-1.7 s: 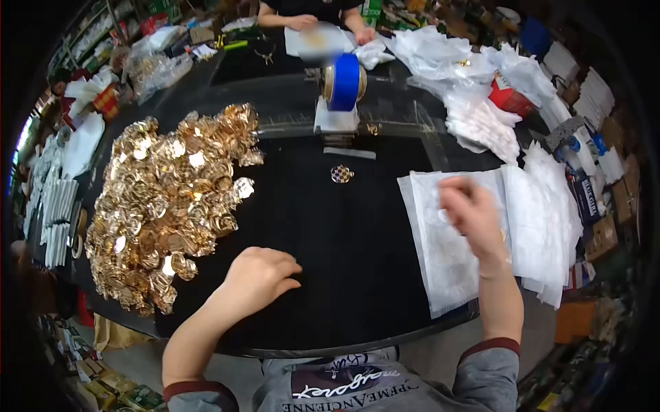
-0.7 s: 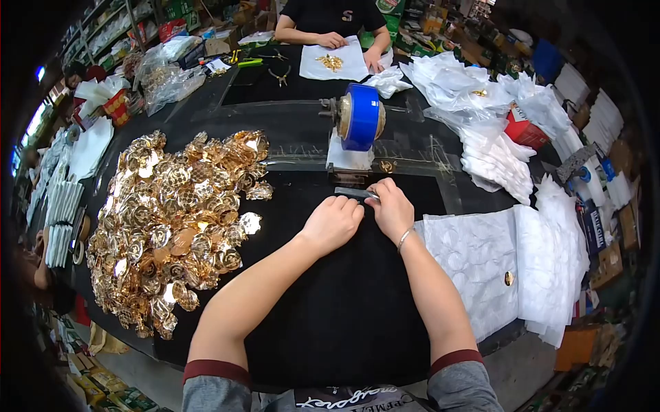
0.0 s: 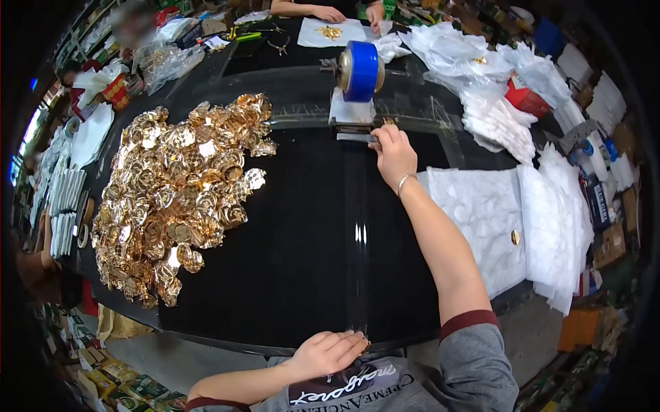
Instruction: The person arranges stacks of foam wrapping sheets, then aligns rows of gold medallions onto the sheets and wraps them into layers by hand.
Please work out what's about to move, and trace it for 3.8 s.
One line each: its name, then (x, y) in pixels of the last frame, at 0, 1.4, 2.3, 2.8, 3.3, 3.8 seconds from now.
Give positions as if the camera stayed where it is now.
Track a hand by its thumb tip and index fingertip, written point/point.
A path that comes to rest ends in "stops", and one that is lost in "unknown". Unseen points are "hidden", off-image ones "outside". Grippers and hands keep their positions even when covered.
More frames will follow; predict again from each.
round gold medallion: (515, 237) (516, 234) (380, 296) (357, 301) stops
silver thread snips: hidden hidden (415, 301) (385, 302) (391, 295) (422, 288)
left hand: (359, 343)/(365, 337) (358, 347)/(361, 331) (355, 343)/(359, 331) (354, 343)/(358, 331) (356, 343)/(360, 331) (332, 317)/(334, 305)
right hand: (378, 147)/(376, 136) (511, 238)/(517, 237) (393, 297)/(399, 302) (369, 300)/(374, 303) (374, 294)/(382, 289) (516, 273)/(525, 268)

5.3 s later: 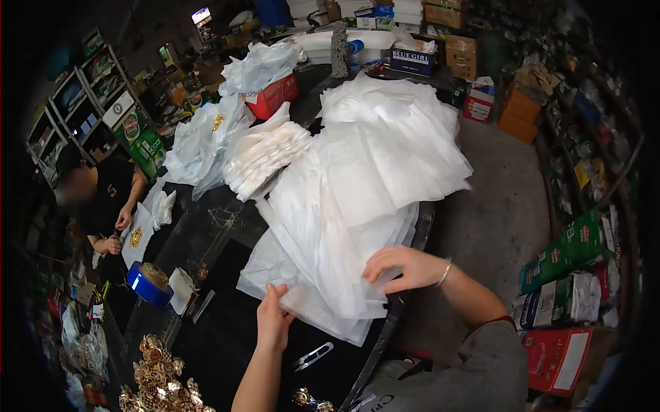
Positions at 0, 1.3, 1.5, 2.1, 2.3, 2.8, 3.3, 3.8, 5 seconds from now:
stack of white foam sheets: (332, 247) (340, 228) (321, 244) (330, 243) (324, 243) (332, 237) (331, 246) (327, 249) (300, 254)
white and silver stapler: hidden hidden hidden hidden hidden hidden (362, 165) (364, 162) (396, 141)
left hand: (269, 287)/(289, 289) (311, 286)/(303, 279) (318, 331)/(294, 314) (327, 247)/(320, 238) (346, 237)/(334, 226) (326, 224)/(315, 219) (299, 299)/(291, 294) (318, 233)/(301, 218) (209, 231)/(215, 229)
right hand: (384, 284)/(379, 284) (442, 152)/(436, 149) (411, 158)/(405, 154) (395, 215)/(385, 210) (410, 193)/(399, 189) (410, 196)/(403, 185) (387, 296)/(372, 290) (371, 168)/(373, 154) (404, 147)/(408, 148)

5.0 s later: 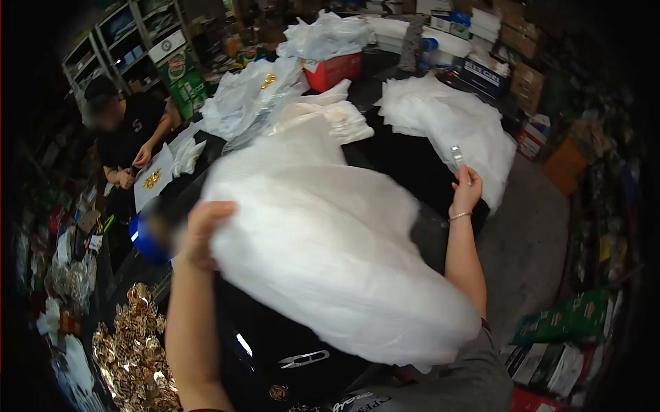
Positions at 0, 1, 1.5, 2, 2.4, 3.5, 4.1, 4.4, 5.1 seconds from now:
stack of white foam sheets: (325, 252) (213, 320) (236, 306) (217, 288) (306, 197) (592, 274) (506, 338) (517, 294) (537, 329)
stack of white foam sheets: (452, 126) (452, 126) (452, 126) (452, 126) (452, 126) (452, 126) (452, 126) (452, 126) (468, 132)
white and silver stapler: (458, 160) hidden hidden hidden hidden (418, 179) stops
left hand: (231, 208)/(238, 205) (197, 349)/(192, 344) (201, 341)/(194, 304) (197, 320)/(176, 306) unknown
right hand: (462, 168)/(464, 170) (301, 331)/(277, 227) (328, 240)/(299, 182) (318, 263)/(292, 215) (377, 193)/(369, 156) (618, 310)/(628, 295) (550, 362)/(559, 344) (535, 300)/(535, 280) (549, 339)/(551, 338)

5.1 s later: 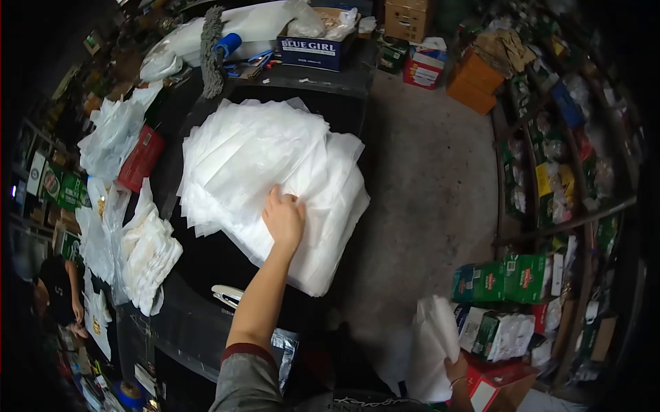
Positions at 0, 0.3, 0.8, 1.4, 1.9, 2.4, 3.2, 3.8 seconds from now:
stack of white foam sheets: (435, 348) (447, 346) (454, 273) (450, 121) (396, 68) (349, 48) (339, 92) (275, 96)
stack of white foam sheets: (276, 185) (271, 186) (273, 184) (263, 167) (266, 178) (262, 181) (260, 210) (270, 249)
left hand: (303, 206)/(292, 200) (238, 173)/(232, 173) (202, 140)/(200, 148) (288, 218)/(276, 217) (281, 237)/(259, 272) (299, 247)/(297, 293) (249, 285)/(244, 299) (320, 290)/(335, 317)
right hand: (448, 360)/(454, 354) (459, 362)/(464, 357) (479, 297)/(484, 289) (475, 129)/(478, 126) (430, 68)/(430, 65) (399, 31)/(385, 40) (363, 68)/(361, 71) (334, 66)/(310, 70)

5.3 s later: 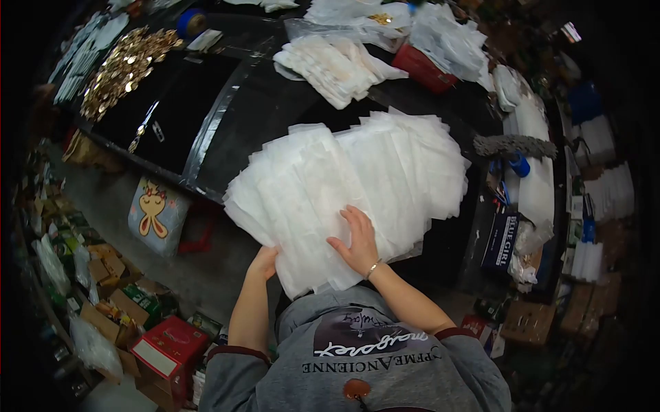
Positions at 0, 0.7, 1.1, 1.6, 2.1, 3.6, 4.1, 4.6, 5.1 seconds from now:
stack of white foam sheets: (304, 206) (329, 202) (397, 206) (424, 172) (422, 161) (450, 127) stops
white and silver stapler: (295, 154) (295, 154) (295, 154) (295, 154) (295, 154) (295, 154) (295, 154) (303, 150) (377, 211)
left hand: (285, 241)/(288, 238) (328, 250)/(316, 232) (339, 206)/(321, 195) (398, 210)/(401, 206) (398, 195)/(381, 215) (330, 264)/(319, 253) (217, 250)/(212, 233) (199, 191)/(199, 181) (180, 147)/(181, 146)
right hand: (341, 229)/(354, 207) (393, 228)/(392, 232) (437, 240)/(420, 228) (488, 182)/(478, 172) (441, 215)/(461, 192) (378, 248)/(378, 242) (319, 206)/(326, 204) (298, 159)/(313, 149) (305, 140)/(315, 136)

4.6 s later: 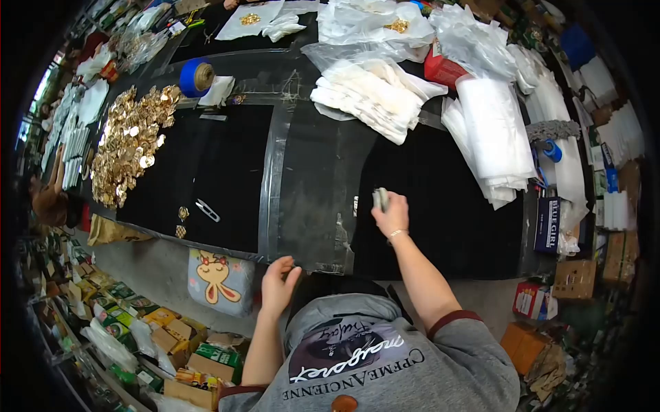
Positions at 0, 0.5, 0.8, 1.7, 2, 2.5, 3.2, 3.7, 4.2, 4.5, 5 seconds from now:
white and silver stapler: (381, 199) (456, 238) stops
foam-wrapped packet of medallions: (407, 80) (407, 80) (407, 80) (407, 80) (407, 80) (407, 80) (400, 82) (387, 71) (387, 73) (388, 74) (396, 67)
left hand: (292, 271)/(287, 259) (246, 226)/(245, 224) (248, 211)/(248, 207) unknown
right hand: (379, 209)/(389, 195) (383, 190)/(390, 183) (340, 160)/(342, 159) (341, 163)/(341, 163) (349, 173)/(348, 173) (423, 278)/(433, 274) (406, 91)/(416, 86) (400, 85)/(410, 85) (401, 89)/(411, 88) (402, 90)/(412, 87) (373, 113)/(378, 101)

